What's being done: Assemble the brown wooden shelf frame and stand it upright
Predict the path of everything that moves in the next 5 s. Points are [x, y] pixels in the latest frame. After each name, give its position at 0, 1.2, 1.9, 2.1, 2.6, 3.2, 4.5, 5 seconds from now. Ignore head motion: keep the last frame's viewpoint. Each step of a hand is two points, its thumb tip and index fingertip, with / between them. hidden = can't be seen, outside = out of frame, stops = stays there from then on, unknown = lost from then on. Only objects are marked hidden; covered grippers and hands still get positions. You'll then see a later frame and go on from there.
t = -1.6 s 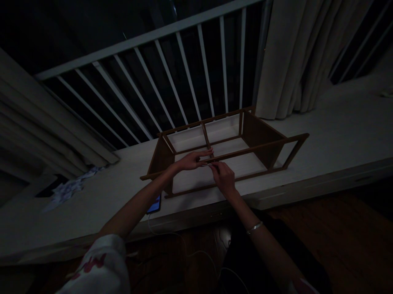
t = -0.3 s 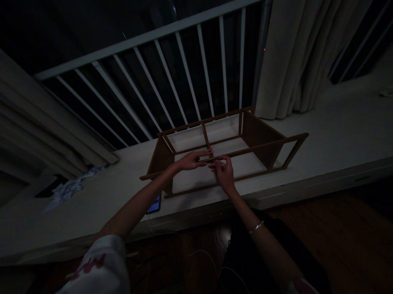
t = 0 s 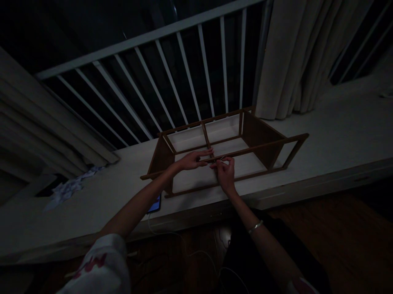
right hand: [219, 161]/[223, 161] [219, 165]/[218, 159] [218, 166]/[220, 168] [216, 165]/[218, 171] [215, 164]/[213, 171] [215, 163]/[209, 168] [213, 162]/[212, 167] [213, 160]/[213, 165]

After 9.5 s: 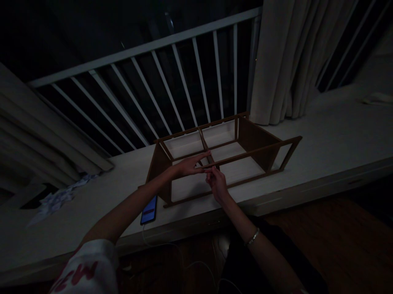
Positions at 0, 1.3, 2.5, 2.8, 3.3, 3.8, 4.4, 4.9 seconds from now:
small metal hex key: [209, 169] [211, 170] [211, 169] [212, 169] [215, 169] [213, 170] [215, 170] [218, 170]
right hand: [214, 166]/[208, 172] [212, 167]/[209, 175] [211, 168]/[211, 178] [212, 168]/[212, 178] [212, 170]/[211, 176] [214, 172]/[211, 174] [214, 171]/[212, 174] [216, 171]/[219, 172]

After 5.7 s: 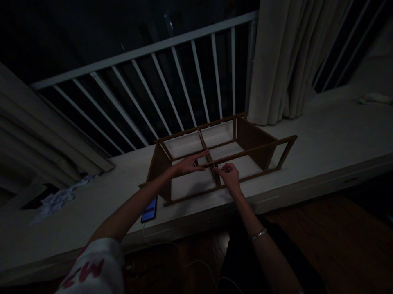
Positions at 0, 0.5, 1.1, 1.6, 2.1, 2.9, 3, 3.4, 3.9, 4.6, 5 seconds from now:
small metal hex key: [218, 168] [218, 168] [218, 167] [218, 168] [216, 167] [213, 165] [213, 165] [212, 165] stops
right hand: [216, 168]/[224, 168] [216, 168]/[223, 167] [216, 167]/[223, 167] [215, 167]/[221, 163] [215, 168]/[213, 163] [215, 169]/[209, 162] [215, 169]/[208, 163] [213, 169]/[209, 162] [213, 171]/[209, 162] [213, 173]/[207, 166] [211, 170]/[208, 167]

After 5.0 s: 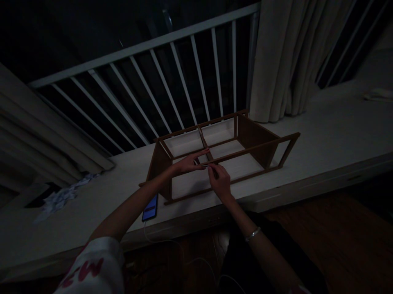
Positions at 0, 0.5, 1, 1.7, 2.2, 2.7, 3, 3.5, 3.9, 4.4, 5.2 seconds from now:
right hand: [211, 169]/[208, 166] [210, 167]/[209, 166] [207, 166]/[209, 166] [208, 169]/[209, 167] [210, 169]/[212, 166] [211, 169]/[216, 166] [211, 170]/[216, 166] [211, 169]/[215, 168] [212, 169]/[211, 171] [214, 171]/[213, 171] [217, 170]/[216, 172]

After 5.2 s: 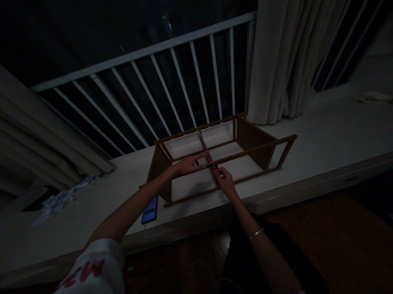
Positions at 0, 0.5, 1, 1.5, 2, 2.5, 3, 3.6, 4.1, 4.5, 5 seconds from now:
right hand: [216, 172]/[216, 173] [218, 171]/[219, 171] [219, 169]/[222, 167] [219, 169]/[223, 167] [220, 167]/[224, 164] [218, 166]/[218, 158] [217, 167]/[216, 159] [214, 170]/[207, 163] [213, 171]/[208, 167] [212, 169]/[216, 169] [213, 169]/[209, 170]

